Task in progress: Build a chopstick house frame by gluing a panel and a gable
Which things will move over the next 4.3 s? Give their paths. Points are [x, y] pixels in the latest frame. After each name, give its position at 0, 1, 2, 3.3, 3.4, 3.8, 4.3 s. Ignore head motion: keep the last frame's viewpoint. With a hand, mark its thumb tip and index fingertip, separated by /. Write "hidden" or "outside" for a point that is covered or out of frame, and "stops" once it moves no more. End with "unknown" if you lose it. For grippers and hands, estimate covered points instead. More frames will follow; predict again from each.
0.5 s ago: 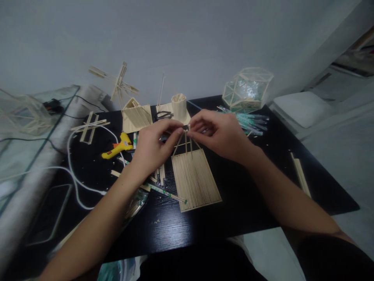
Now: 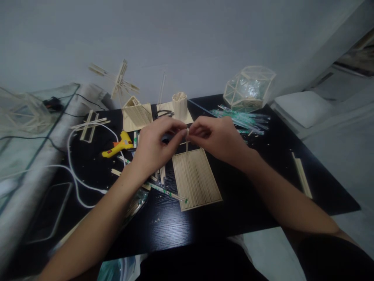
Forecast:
pair of wooden chopsticks: [165, 191] [165, 191] [167, 194] [197, 185] [202, 183] [249, 151] [225, 167]
clear and green chopstick wrapper: [167, 192] [167, 192] [170, 195] [189, 189] [187, 188] [132, 173] [125, 165]
left hand: [185, 132]/[187, 130] [187, 132]/[189, 131] [162, 193]/[166, 192] [184, 192]/[183, 197] [182, 192]/[182, 196] [138, 175]/[135, 185] [124, 171]/[122, 173]
right hand: [186, 136]/[189, 136] [186, 135]/[189, 137] [216, 153]/[213, 153] [202, 182]/[194, 185] [211, 173]/[200, 176] [269, 136]/[257, 142] [220, 146]/[225, 156]

